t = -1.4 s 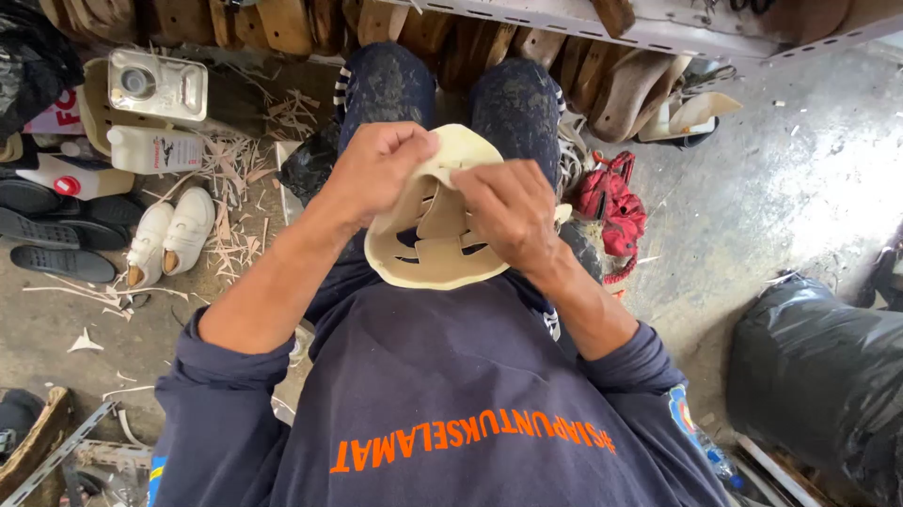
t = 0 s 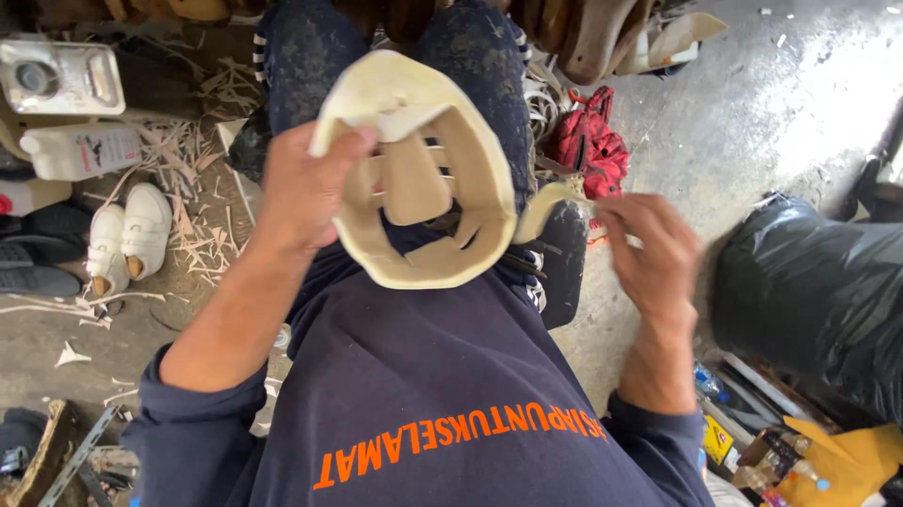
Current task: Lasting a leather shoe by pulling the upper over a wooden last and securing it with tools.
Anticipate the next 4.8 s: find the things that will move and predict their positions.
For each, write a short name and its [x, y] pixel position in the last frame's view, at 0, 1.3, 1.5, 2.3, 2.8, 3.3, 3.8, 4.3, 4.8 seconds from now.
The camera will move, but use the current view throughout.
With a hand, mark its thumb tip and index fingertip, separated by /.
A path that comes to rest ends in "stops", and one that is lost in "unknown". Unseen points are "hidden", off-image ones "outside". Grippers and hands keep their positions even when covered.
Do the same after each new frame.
white leather shoe upper: [418, 172] [459, 177] [454, 173] [445, 167] [466, 130] [462, 154] [460, 161] [454, 170] [457, 159]
cream toe stiffener strip: [547, 201] [456, 88] [454, 89] [452, 86] [397, 175] [393, 225] [396, 222] [397, 218] [401, 225]
left hand: [380, 128]/[369, 143] [440, 125]/[438, 125] [435, 138]/[435, 106] [435, 94]/[407, 130] [413, 231]/[393, 183] [391, 228]/[389, 206] [395, 242]/[397, 226] [393, 231]/[400, 227] [386, 225]/[394, 222]
right hand: [598, 209]/[597, 206] [503, 112]/[509, 109] [503, 117]/[511, 113] [497, 119]/[527, 111] [432, 200]/[428, 176] [397, 227]/[421, 228] [394, 188]/[415, 186] [423, 201]/[417, 157] [422, 227]/[440, 176]

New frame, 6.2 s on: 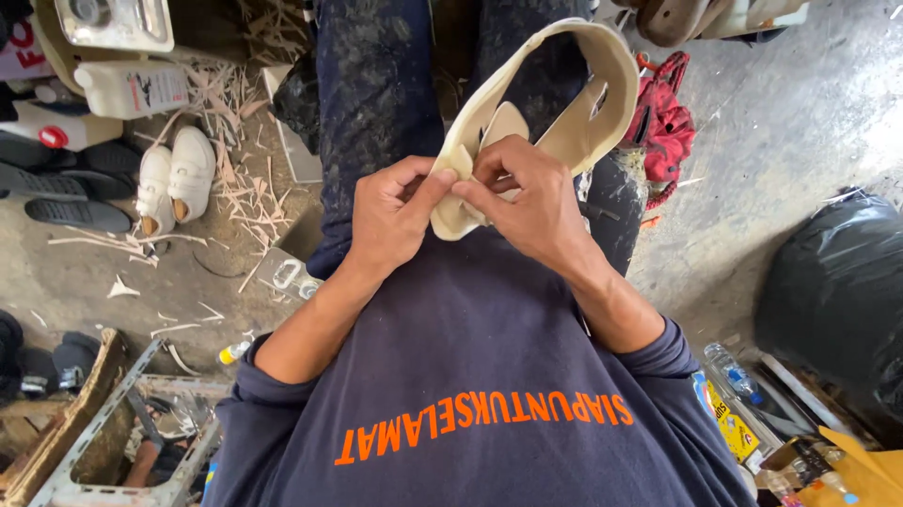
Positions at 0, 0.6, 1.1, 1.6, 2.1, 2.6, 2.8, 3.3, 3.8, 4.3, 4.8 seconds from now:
white leather shoe upper: [533, 124] [519, 119] [505, 78] [495, 77] [507, 86] [501, 82] [498, 86] [487, 83] [488, 74] [528, 134] [539, 142]
cream toe stiffener strip: [451, 183] [443, 166] [419, 113] [396, 105] [416, 120] [415, 128] [408, 125] [396, 117] [408, 105] [524, 31] [541, 39]
left hand: [451, 167]/[456, 174] [440, 160]/[448, 148] [423, 156]/[419, 126] [401, 137]/[415, 129] [411, 150]/[422, 152] [423, 152]/[431, 140] [403, 143]/[418, 113] [429, 143]/[434, 150] [436, 148]/[436, 130] [451, 119]/[495, 86] [514, 129]/[505, 76]
right hand: [458, 182]/[480, 182] [451, 176]/[471, 178] [484, 74]/[460, 75] [416, 179]/[442, 134] [426, 176]/[453, 156] [474, 136]/[486, 138] [473, 126]/[481, 126] [448, 115]/[458, 120] [456, 103]/[467, 83] [563, 107]/[585, 40] [589, 102]/[593, 114]

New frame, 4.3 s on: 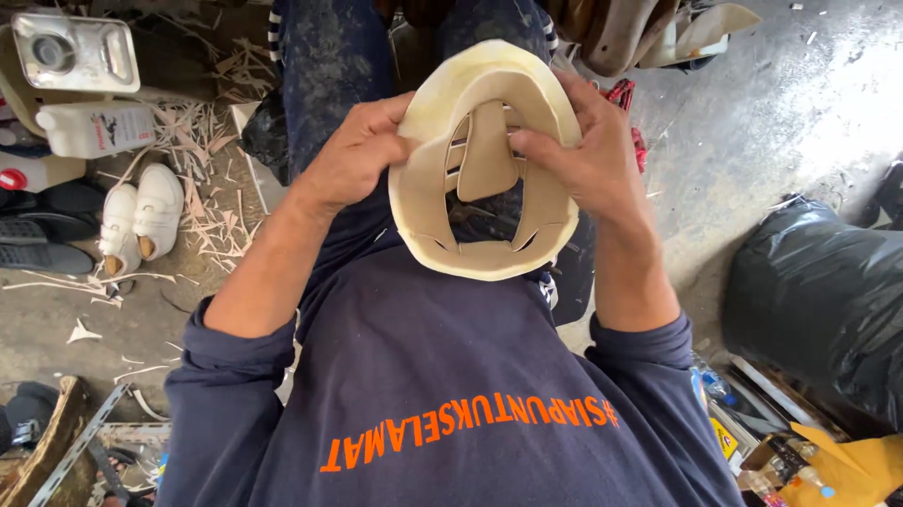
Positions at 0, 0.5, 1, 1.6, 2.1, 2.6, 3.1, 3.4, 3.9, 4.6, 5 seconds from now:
white leather shoe upper: [484, 161] [493, 168] [507, 211] [496, 164] [481, 166] [407, 162] [403, 159] [390, 168] [377, 236] [395, 258] [399, 256]
black-handled scissors: hidden hidden hidden hidden hidden outside outside outside [558, 205] [558, 229] [572, 219]
left hand: [413, 150]/[452, 119] [468, 157]/[457, 110] [513, 159]/[513, 156] [453, 64]/[487, 66] [453, 143]/[462, 115] [377, 115]/[394, 113] [370, 109]/[390, 96] [356, 109]/[386, 90] [380, 180]/[434, 135] [407, 200]/[467, 164] [413, 193]/[471, 158]
right hand: [511, 136]/[528, 77] [535, 131]/[540, 141] [536, 170]/[543, 154] [544, 114]/[537, 88] [540, 108]/[528, 99] outside outside outside [572, 240]/[560, 194] [570, 246]/[557, 201] [584, 243]/[573, 196]

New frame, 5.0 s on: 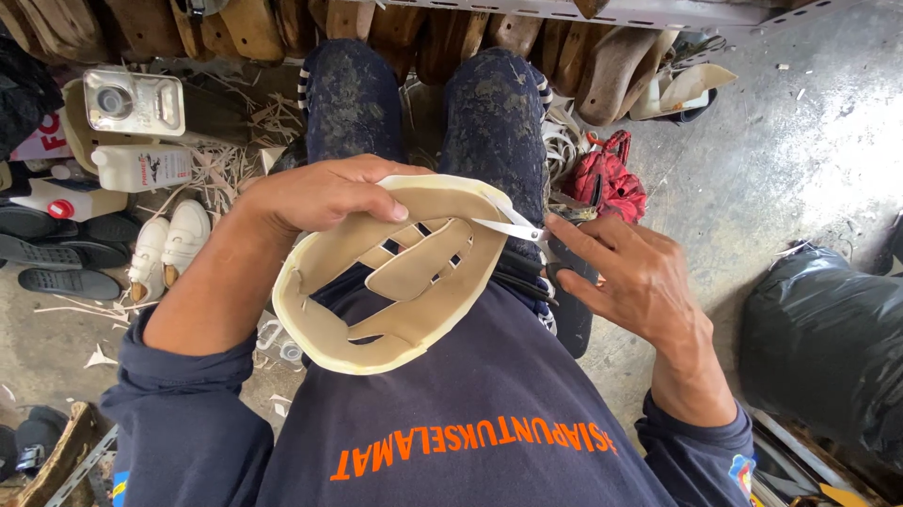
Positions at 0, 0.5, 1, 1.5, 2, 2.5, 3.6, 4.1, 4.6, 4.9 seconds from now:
white leather shoe upper: [389, 272] [405, 277] [408, 273] [413, 265] [444, 171] [440, 191] [387, 116] [331, 117] [167, 101] [156, 116]
black-handled scissors: [536, 237] [541, 239] [561, 231] [579, 225] outside outside stops
wooden shoe last: hidden hidden hidden hidden hidden hidden hidden hidden [741, 12] [431, 133]
left hand: [404, 216]/[457, 189] [418, 223]/[474, 198] [430, 220]/[477, 213] [435, 210]/[475, 206] [391, 142]/[411, 112] [369, 165]/[402, 132] [369, 156]/[381, 105] [302, 166]/[322, 142] [177, 213]/[168, 144] [165, 225]/[160, 156]
right hand: [561, 267]/[549, 224] [557, 269]/[537, 227] [585, 260]/[574, 219] [589, 259]/[584, 215] [707, 13]/[728, 3] outside [521, 256]/[562, 84] outside [572, 42]/[588, 42] [528, 91]/[528, 63]

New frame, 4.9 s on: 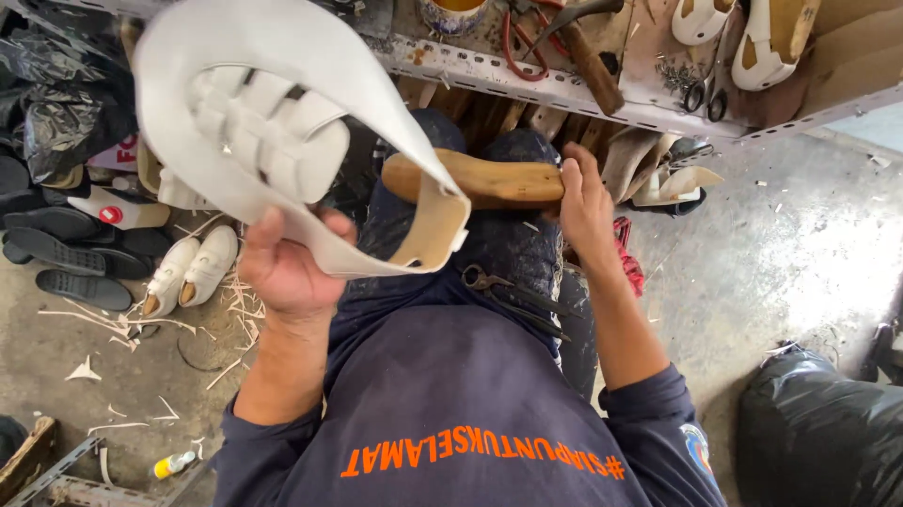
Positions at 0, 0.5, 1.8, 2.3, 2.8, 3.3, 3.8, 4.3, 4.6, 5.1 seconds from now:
white leather shoe upper: [289, 134] [472, 144] [451, 172] [450, 175] [451, 179] [440, 180] [449, 180] [458, 175] [475, 180] [515, 185]
wooden shoe last: [480, 183] [525, 172] [480, 175] [475, 175] [482, 182] [467, 186] [482, 185] [492, 180] [500, 173] [505, 217]
left hand: [268, 217]/[283, 163] [449, 194]/[470, 161] [369, 166]/[365, 170] [370, 169]/[366, 174] [360, 176]/[351, 175] [340, 175]/[337, 175] [359, 179]/[351, 178] [373, 175]/[369, 179] [392, 188]/[386, 197] [496, 244]/[460, 132]
right hand: [560, 162]/[560, 144] [553, 244]/[605, 168] [530, 201]/[539, 165] [529, 200]/[536, 164] [533, 212]/[551, 154] [537, 215]/[559, 160] [533, 201]/[536, 170] [517, 211]/[556, 143] [402, 189]/[395, 172] [509, 220]/[529, 159]

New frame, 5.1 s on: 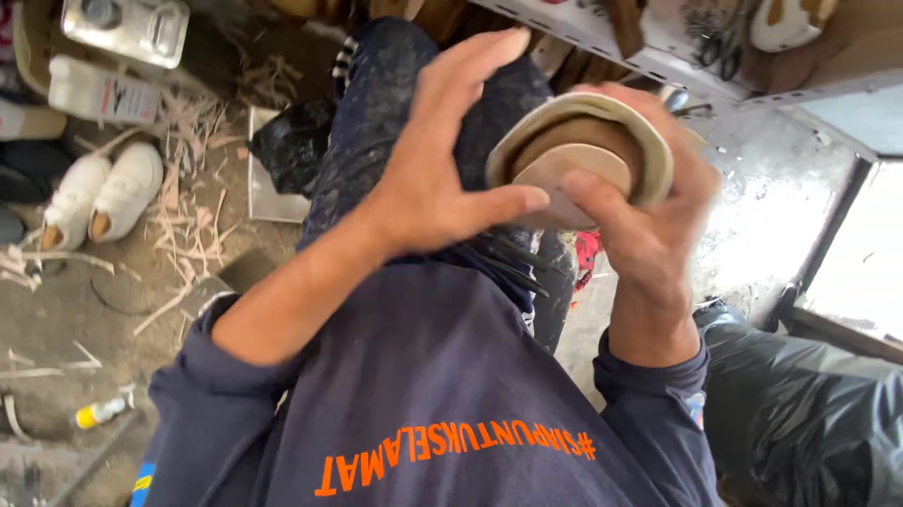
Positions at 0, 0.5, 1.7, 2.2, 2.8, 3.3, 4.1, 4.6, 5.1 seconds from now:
white leather shoe upper: [578, 127] [580, 166] [387, 92] [406, 83] [445, 112] [453, 150] [423, 96] [402, 74] [370, 41]
wooden shoe last: [571, 166] [569, 191] [403, 119] [417, 98] [452, 130] [418, 105] [359, 50] [332, 16] outside
dark metal lasting pincers: [501, 265] [501, 265] [501, 265] [501, 265] [529, 240] [549, 285] [483, 187] [472, 165] [464, 143]
left hand: [545, 198]/[517, 46] [565, 214]/[607, 139] [336, 107]/outside [388, 119]/outside [469, 151]/[488, 75] [494, 215]/[538, 183] [425, 139]/[441, 51] [418, 119]/[410, 18] [381, 91]/outside
right hand: [566, 170]/[599, 94] [565, 181]/[581, 132] [509, 198]/[517, 130] [499, 220]/[509, 192] [520, 262]/[500, 260] [549, 316]/[533, 284] [470, 216]/[457, 194] [456, 194]/[446, 173] [459, 188]/[447, 159]

